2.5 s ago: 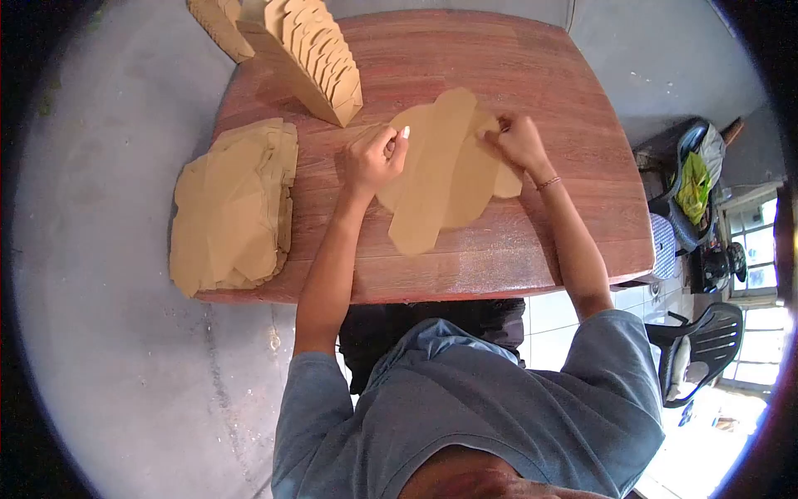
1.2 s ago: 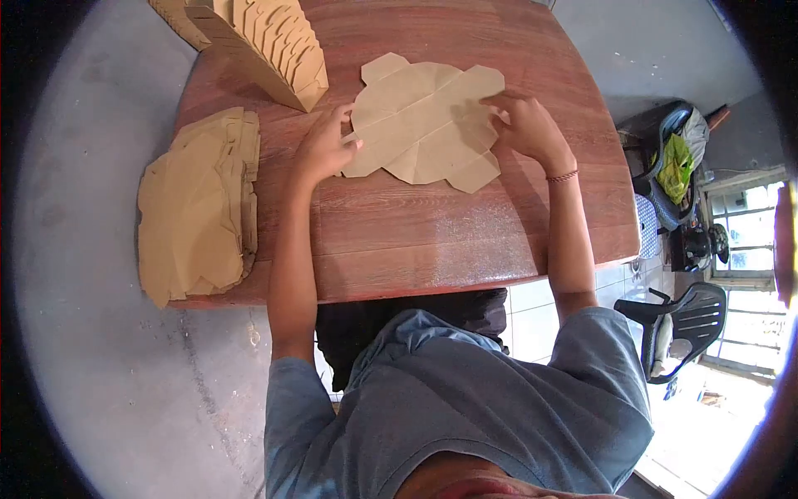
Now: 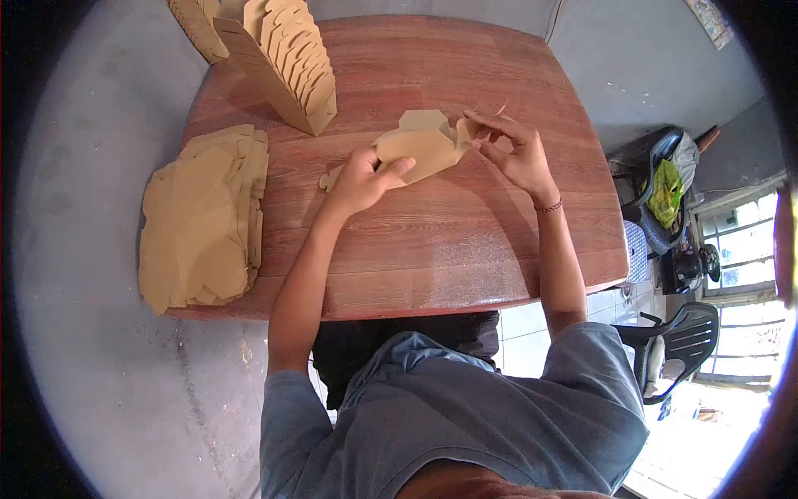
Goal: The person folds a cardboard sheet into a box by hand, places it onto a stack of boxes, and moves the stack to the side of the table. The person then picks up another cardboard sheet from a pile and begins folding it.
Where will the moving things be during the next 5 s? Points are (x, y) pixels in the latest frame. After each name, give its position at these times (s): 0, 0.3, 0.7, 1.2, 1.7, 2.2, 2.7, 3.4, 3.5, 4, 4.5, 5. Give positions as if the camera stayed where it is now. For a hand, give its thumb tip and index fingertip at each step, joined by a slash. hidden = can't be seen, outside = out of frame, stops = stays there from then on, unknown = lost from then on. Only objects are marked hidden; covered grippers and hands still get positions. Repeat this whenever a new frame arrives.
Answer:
brown cardboard box blank: (418, 150) (417, 151) (419, 155) (412, 146) (513, 75) (425, 145) (407, 137) (404, 138) (401, 137) (411, 152) (402, 153) (402, 166)
left hand: (412, 160)/(413, 152) (397, 151)/(398, 146) (403, 155)/(401, 149) (402, 155)/(401, 145) (377, 132)/(397, 117) (412, 166)/(401, 136) (394, 155)/(394, 133) (402, 154)/(395, 127) (403, 160)/(399, 128) (411, 171)/(410, 154) (407, 172)/(400, 148) (405, 183)/(400, 161)
right hand: (473, 142)/(469, 116) (487, 146)/(480, 127) (465, 165)/(458, 148) (456, 143)/(456, 120) (515, 137)/(512, 120) (427, 188)/(419, 171) (422, 180)/(418, 146) (424, 180)/(417, 150) (419, 180)/(411, 145) (423, 175)/(486, 100) (434, 160)/(430, 140) (427, 191)/(421, 162)

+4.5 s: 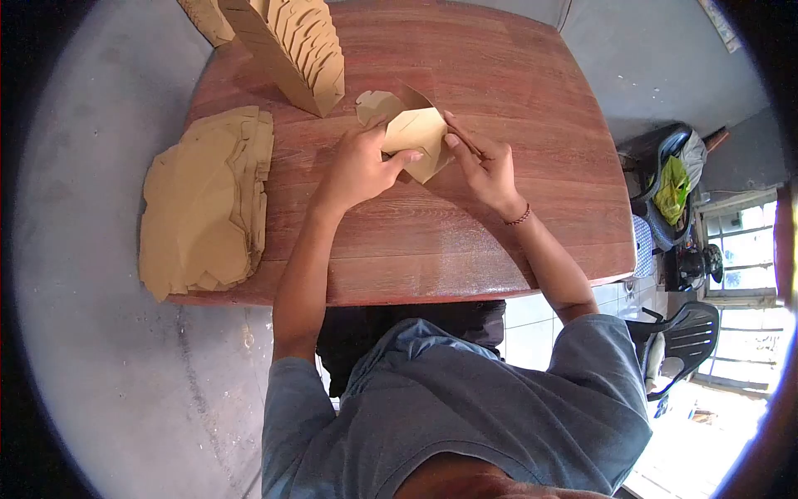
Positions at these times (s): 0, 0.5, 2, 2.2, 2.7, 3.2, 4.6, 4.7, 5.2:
brown cardboard box blank: (414, 135) (414, 148) (429, 155) (427, 149) (426, 124) (462, 116) (468, 132) (472, 134) (477, 138)
left hand: (419, 154)/(412, 130) (417, 165)/(411, 143) (433, 170)/(425, 132) (427, 178)/(422, 145) (426, 160)/(425, 119) (445, 170)/(446, 117) (447, 178)/(460, 143) (451, 182)/(466, 148) (455, 187)/(467, 148)
right hand: (447, 143)/(443, 122) (440, 175)/(434, 144) (445, 170)/(451, 162) (449, 178)/(454, 167) (453, 178)/(443, 168) (468, 142)/(489, 93) (487, 196)/(476, 131) (499, 214)/(477, 135) (541, 209)/(486, 122)

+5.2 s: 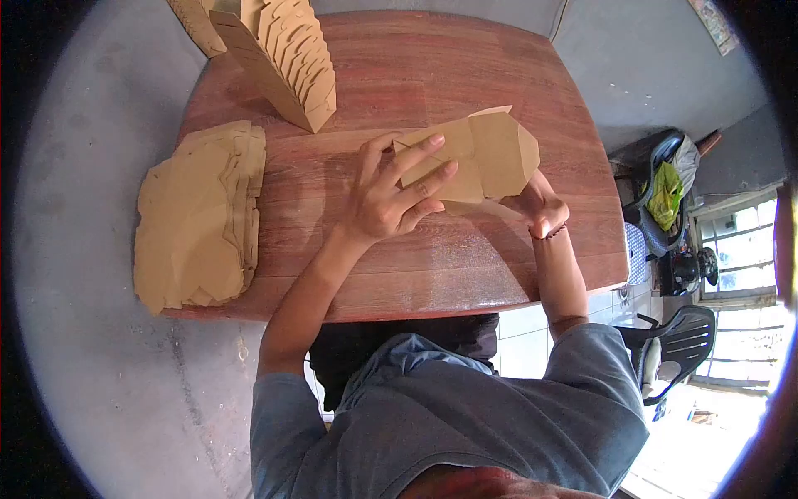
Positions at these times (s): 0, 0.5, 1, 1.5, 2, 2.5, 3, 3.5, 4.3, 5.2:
brown cardboard box blank: (468, 157) (466, 155) (410, 144) (419, 133) (429, 140) (416, 154) (421, 147) (417, 144) (435, 151) (458, 147)
left hand: (446, 207)/(457, 168) (443, 212)/(454, 164) (346, 117)/(381, 110) (359, 130)/(391, 123) (400, 136)/(393, 106) (410, 160)/(400, 138) (420, 168)/(413, 149) (416, 175)/(415, 156) (430, 193)/(421, 184) (421, 162)/(429, 122)
right hand: (531, 228)/(476, 140) (567, 164)/(475, 137) (505, 157)/(489, 128) (447, 188)/(450, 154) (465, 163)/(468, 142) (446, 181)/(450, 132) (446, 186)/(447, 172) (438, 182)/(450, 172) (461, 194)/(459, 179) (453, 165)/(457, 160)

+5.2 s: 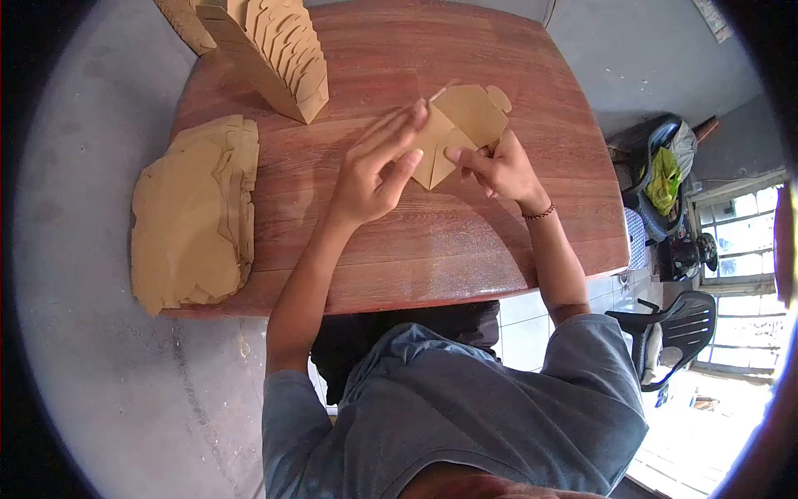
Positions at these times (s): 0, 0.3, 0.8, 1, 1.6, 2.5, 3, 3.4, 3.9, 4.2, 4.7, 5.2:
brown cardboard box blank: (454, 131) (453, 133) (450, 132) (450, 132) (451, 132) (444, 107) (442, 117) (394, 119) (403, 125) (425, 138) (434, 148) (383, 115)
left hand: (417, 146)/(423, 105) (426, 158)/(436, 131) (407, 150)/(434, 129) (408, 149)/(434, 128) (410, 158)/(433, 139) (401, 128)/(388, 98) (359, 117)/(404, 109) (334, 111)/(370, 102) (342, 113)/(373, 97) (367, 123)/(377, 99) (385, 131)/(406, 118) (324, 115)/(358, 98)
right hand: (449, 149)/(453, 144) (447, 155)/(452, 152) (440, 161)/(442, 146) (440, 162)/(441, 145) (438, 163)/(439, 153) (444, 157)/(433, 149) (429, 173)/(429, 128) (439, 190)/(416, 157) (435, 174)/(430, 157) (428, 184)/(418, 167) (421, 189)/(409, 176) (423, 198)/(417, 172)

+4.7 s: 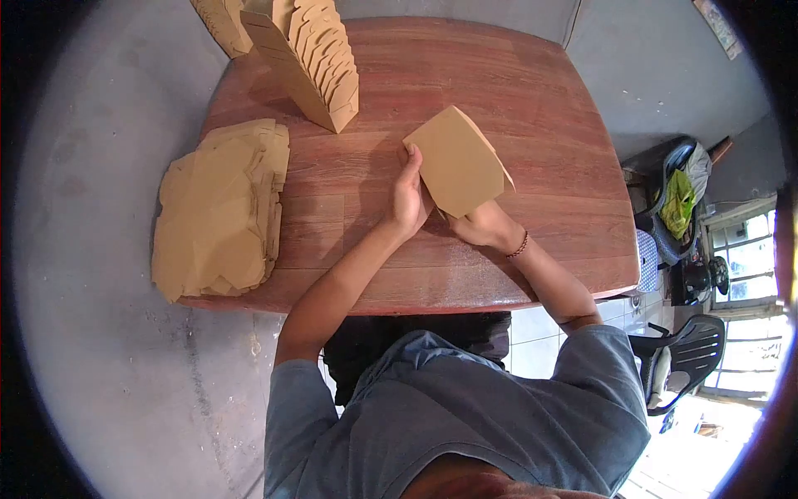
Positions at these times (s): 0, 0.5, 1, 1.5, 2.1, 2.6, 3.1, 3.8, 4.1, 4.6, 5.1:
brown cardboard box blank: (456, 162) (411, 129) (426, 138) (404, 117) (398, 103) outside outside outside outside outside outside
left hand: (412, 143)/(432, 133) (356, 125)/(388, 112) (368, 127)/(398, 116) (350, 124)/(368, 106) (346, 128)/(350, 101) (267, 30)/(240, 21) (270, 0)/outside (301, 40)/(293, 22) (297, 41)/(286, 25) (304, 40)/(292, 27) (304, 40)/(295, 26)
right hand: (443, 200)/(432, 187) (445, 206)/(441, 182) (473, 160)/(503, 121) (481, 164)/(523, 132) (440, 163)/(424, 145) (458, 24)/(445, 7) outside outside outside outside outside

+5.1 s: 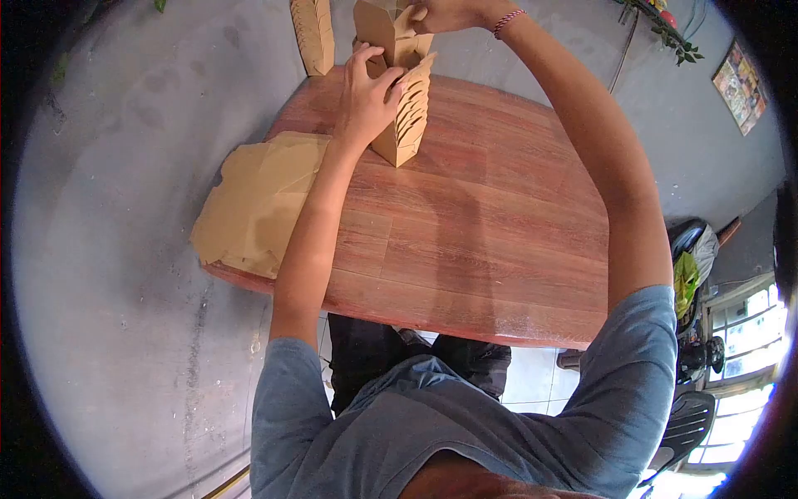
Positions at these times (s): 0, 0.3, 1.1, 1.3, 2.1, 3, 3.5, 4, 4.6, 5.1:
brown cardboard box blank: (391, 32) (392, 39) (406, 28) (406, 28) (429, 36) (420, 36) (426, 34) (423, 35) (425, 36) (409, 35)
stack of nested cardboard boxes: (403, 107) (403, 107) (403, 107) (403, 107) (427, 85) (421, 87) (431, 81) (429, 83) (431, 84) (417, 86)
left hand: (406, 83)/(402, 70) (408, 82)/(403, 70) (352, 56)/(358, 50) (348, 38)/(355, 35) (379, 33)/(402, 30) (369, 41)/(389, 31) (395, 20)/(400, 4) (384, 29)/(398, 21) (394, 32)/(408, 19) (365, 71)/(368, 48)
right hand: (417, 25)/(418, 13) (411, 32)/(420, 19) (442, 34)/(447, 10) (436, 47)/(440, 26) (453, 53)/(440, 35) (444, 52)/(435, 35) (456, 38)/(439, 17) (447, 36)/(441, 18) (447, 45)/(436, 24) (460, 68)/(452, 50)

